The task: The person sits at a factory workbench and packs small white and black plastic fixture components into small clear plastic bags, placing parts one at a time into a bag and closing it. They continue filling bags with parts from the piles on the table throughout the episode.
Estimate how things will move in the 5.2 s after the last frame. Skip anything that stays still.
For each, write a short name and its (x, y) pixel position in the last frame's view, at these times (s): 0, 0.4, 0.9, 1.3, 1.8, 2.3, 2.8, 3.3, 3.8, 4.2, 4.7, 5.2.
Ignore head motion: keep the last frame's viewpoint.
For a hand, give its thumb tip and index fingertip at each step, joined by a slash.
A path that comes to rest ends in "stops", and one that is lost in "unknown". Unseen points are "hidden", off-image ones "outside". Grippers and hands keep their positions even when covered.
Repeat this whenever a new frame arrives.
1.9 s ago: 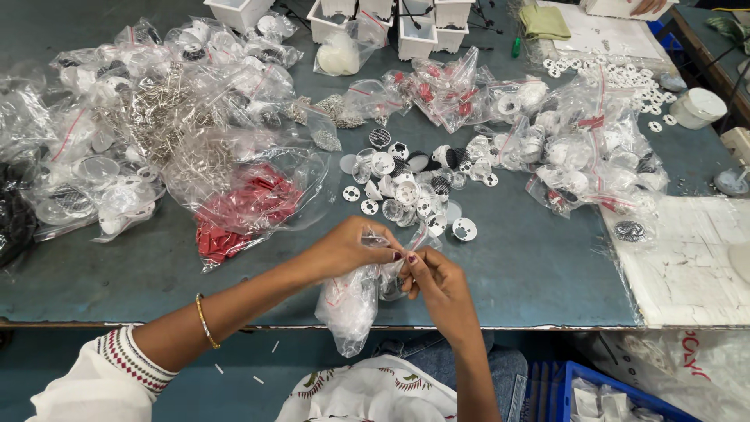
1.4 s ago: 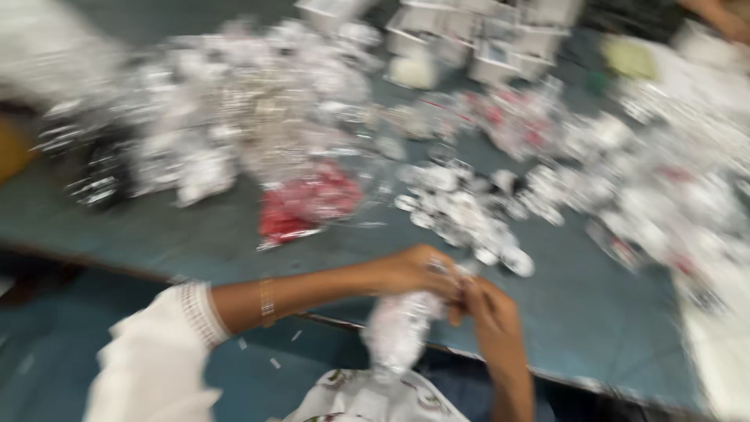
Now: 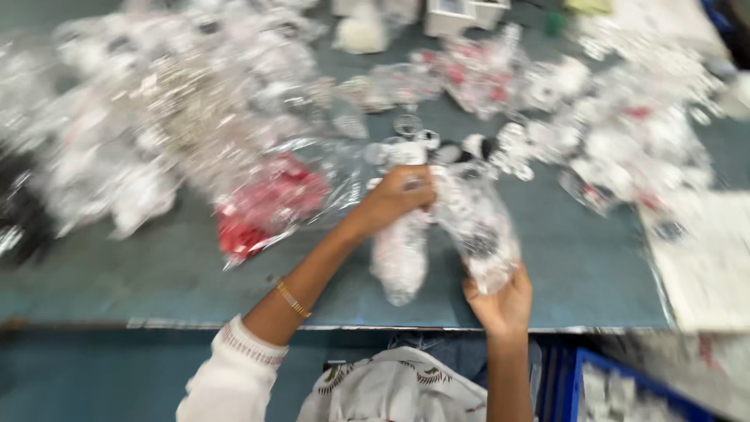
bunch of crumpled clear bags: (401, 256) (392, 244) (379, 251) (374, 250) (370, 252) (369, 255) (369, 258) (371, 262) (375, 288) (373, 279) (377, 273) (397, 271)
clear zip bag of round parts: (478, 229) (529, 202) (519, 199) (531, 178) (542, 166) (553, 145) (564, 117) (640, 131) (506, 239) (386, 218) (385, 207) (405, 214)
left hand: (434, 194)/(429, 200) (405, 183)/(393, 195) (394, 193)/(386, 203) (391, 191)/(384, 200) (389, 194)/(383, 203) (390, 197)/(383, 205) (392, 200)/(383, 210) (396, 202)/(391, 209) (412, 243)/(428, 201) (383, 214)/(398, 204) (384, 192)/(389, 207) (400, 207)/(402, 207)
right hand: (517, 257)/(492, 239) (575, 202)/(550, 193) (551, 211)/(544, 214) (561, 179)/(563, 175) (576, 148)/(583, 142) (601, 116)/(610, 110) (604, 98)/(616, 93) (722, 135)/(695, 144) (577, 239)/(569, 229) (437, 253)/(435, 244) (507, 248)/(509, 227) (652, 238)/(687, 235)

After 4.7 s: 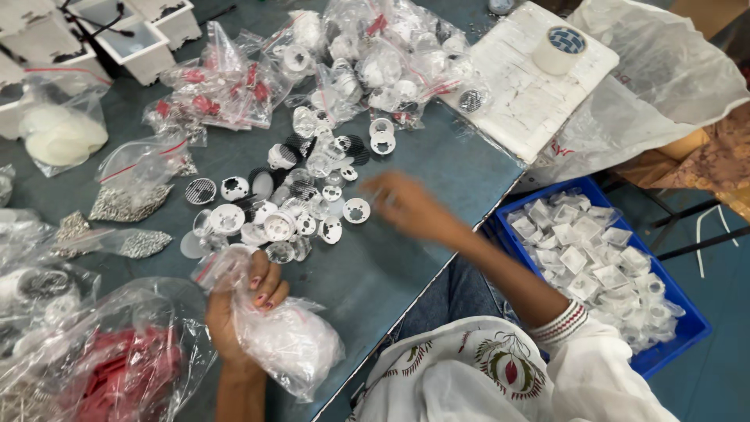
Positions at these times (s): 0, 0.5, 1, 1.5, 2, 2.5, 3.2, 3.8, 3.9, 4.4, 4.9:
bunch of crumpled clear bags: (288, 342) (310, 313) (315, 322) (306, 338) (296, 344) (280, 362) (299, 368) (300, 380) (298, 383) (286, 388) (311, 374)
clear zip bag of round parts: (240, 281) (271, 262) hidden hidden hidden hidden hidden hidden hidden hidden hidden
clear bag of white parts and mesh disc: (468, 94) (455, 83) (415, 175) (362, 288) (361, 276) (334, 252) (287, 267) stops
small zip bag of red pieces: (443, 89) (435, 83) (444, 173) (325, 270) (317, 270) (290, 281) (312, 299) (318, 303) (320, 304) (330, 296) (321, 306)
left hand: (225, 271)/(244, 277) (260, 261)/(261, 258) (289, 278)/(274, 256) (296, 271)/(296, 265) (283, 275)/(282, 264) (278, 291)/(283, 285) (296, 293)/(291, 293) (308, 305)/(310, 307) (307, 308)/(312, 310) (293, 312)/(293, 315) (323, 307)/(307, 310)
right hand: (377, 206)/(364, 189) (463, 102)/(480, 83) (451, 161)/(435, 160) (357, 244)/(352, 241) (365, 234)/(356, 242) (344, 261)/(335, 236) (314, 327)/(320, 304) (325, 311)/(334, 323) (328, 310)/(334, 321) (352, 279)/(362, 291) (322, 304)/(334, 299)

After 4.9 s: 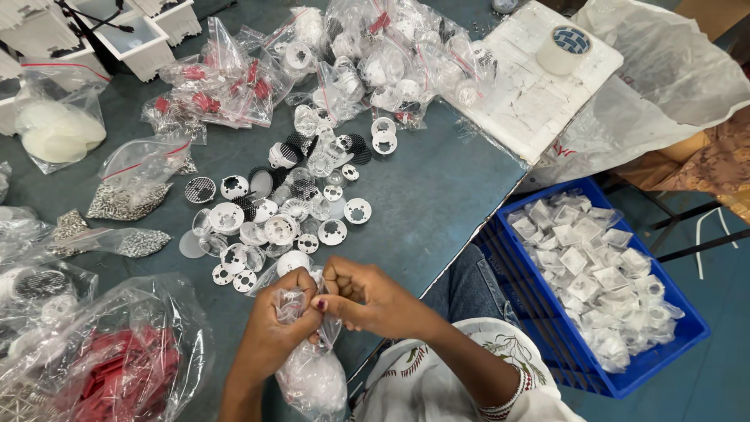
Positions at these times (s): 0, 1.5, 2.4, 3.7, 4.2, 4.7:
bunch of crumpled clear bags: (311, 375) (315, 371) (323, 375) (329, 346) stops
small zip bag of red pieces: (321, 307) (344, 286) (349, 300) (354, 274) stops
left hand: (323, 307)/(307, 310) (323, 288)/(312, 279) (355, 288)/(357, 277) (355, 268)/(347, 259) (354, 275)/(351, 267) (359, 273)/(355, 264)
right hand: (322, 304)/(335, 299) (380, 246)/(355, 248) (369, 281)/(366, 263) (399, 241)/(402, 237) (410, 237)/(413, 233) (402, 244)/(403, 239)

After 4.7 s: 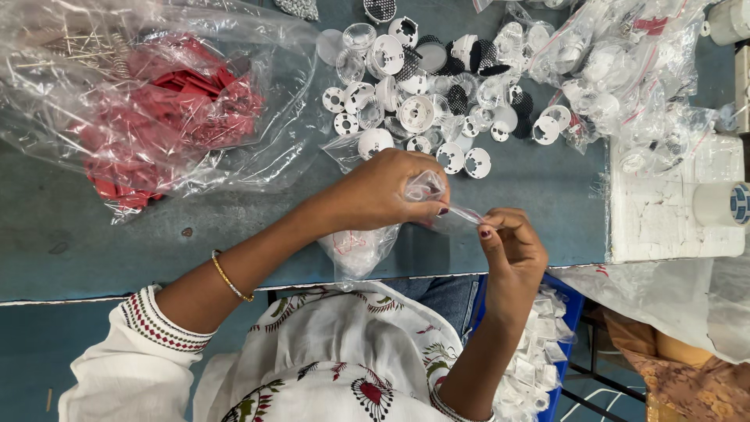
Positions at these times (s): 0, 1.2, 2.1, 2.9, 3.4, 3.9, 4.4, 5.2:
bunch of crumpled clear bags: (359, 250) (356, 260) (357, 248) (310, 211) (314, 225) (349, 261) (356, 275) (366, 266)
clear bag of white parts and mesh disc: (368, 147) (368, 147) (368, 147) (381, 171) (408, 188) (424, 196) (439, 205) (447, 217)
small zip bag of red pieces: (455, 219) (451, 235) (525, 161) outside outside hidden hidden hidden
left hand: (439, 216)/(439, 205) (435, 236)/(433, 224) (441, 201)/(428, 199) (372, 126)/(362, 115) (388, 184)/(383, 184) (420, 221)/(416, 216) (445, 231)/(433, 235) (437, 203)/(449, 199)
right hand: (482, 226)/(486, 223) (451, 241)/(456, 238) (574, 133)/(574, 133) (372, 219)/(385, 178) (419, 214)/(434, 206) (428, 230)/(440, 212) (440, 241)/(434, 248) (437, 252)/(432, 252)

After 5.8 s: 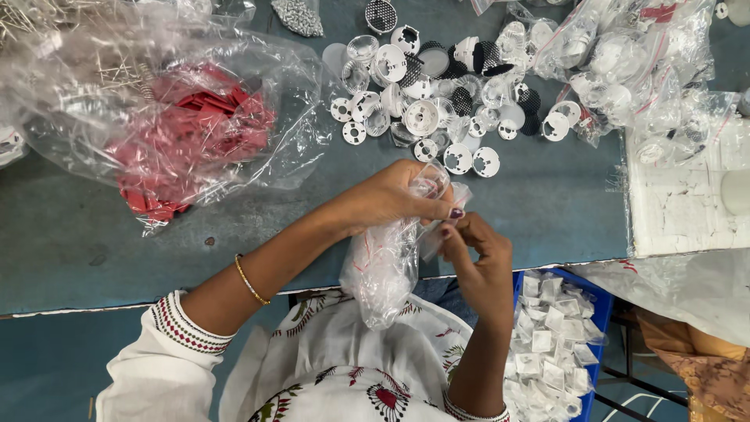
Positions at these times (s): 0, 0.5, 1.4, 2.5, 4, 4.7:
bunch of crumpled clear bags: (380, 270) (373, 270) (370, 273) (369, 261) (390, 224) (394, 225)
clear bag of white parts and mesh disc: (445, 217) (446, 217) (455, 207) (456, 208) (497, 64) (525, 30)
left hand: (452, 214)/(447, 211) (452, 221)/(454, 218) (457, 226)/(452, 224) (417, 188)/(407, 196) (397, 126)/(393, 131) (403, 128)/(399, 132)
right hand: (446, 229)/(444, 237) (463, 226)/(449, 243) (467, 226)/(455, 244) (472, 204)/(445, 192) (532, 39)/(531, 34) outside

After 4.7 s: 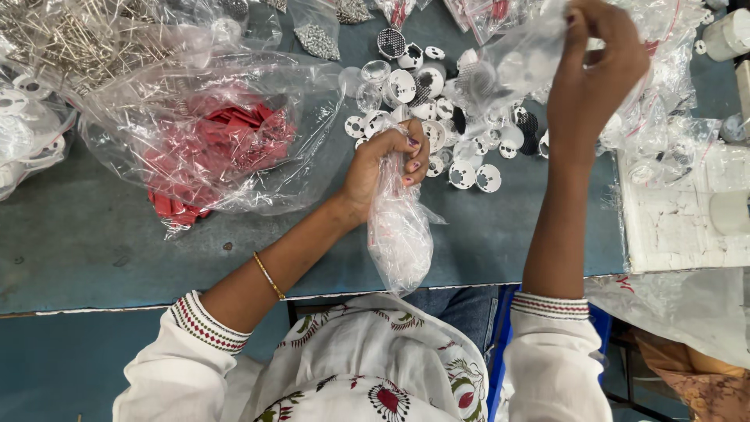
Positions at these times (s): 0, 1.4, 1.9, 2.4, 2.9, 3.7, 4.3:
bunch of crumpled clear bags: (400, 237) (385, 246) (389, 261) (391, 260) (385, 259) (379, 250) (371, 245)
small zip bag of red pieces and screws: hidden (579, 144) (606, 80) outside stops
clear bag of white and black parts: hidden (615, 118) (615, 118) (615, 118) (602, 117) (527, 156) (437, 171)
small white plastic disc: hidden hidden hidden hidden hidden (587, 147) (570, 145)
left hand: (410, 146)/(406, 150) (413, 182)/(417, 171) (425, 199)/(432, 190) (424, 199)/(441, 182) (408, 197)/(416, 194) (426, 176)/(437, 167) (407, 162)/(404, 162)
right hand: (580, 20)/(571, 15) (568, 144)/(585, 151) (658, 84)/(651, 84) (550, 26)/(565, 13) (576, 137)/(601, 124) (538, 188)/(520, 170) (563, 144)/(582, 135)

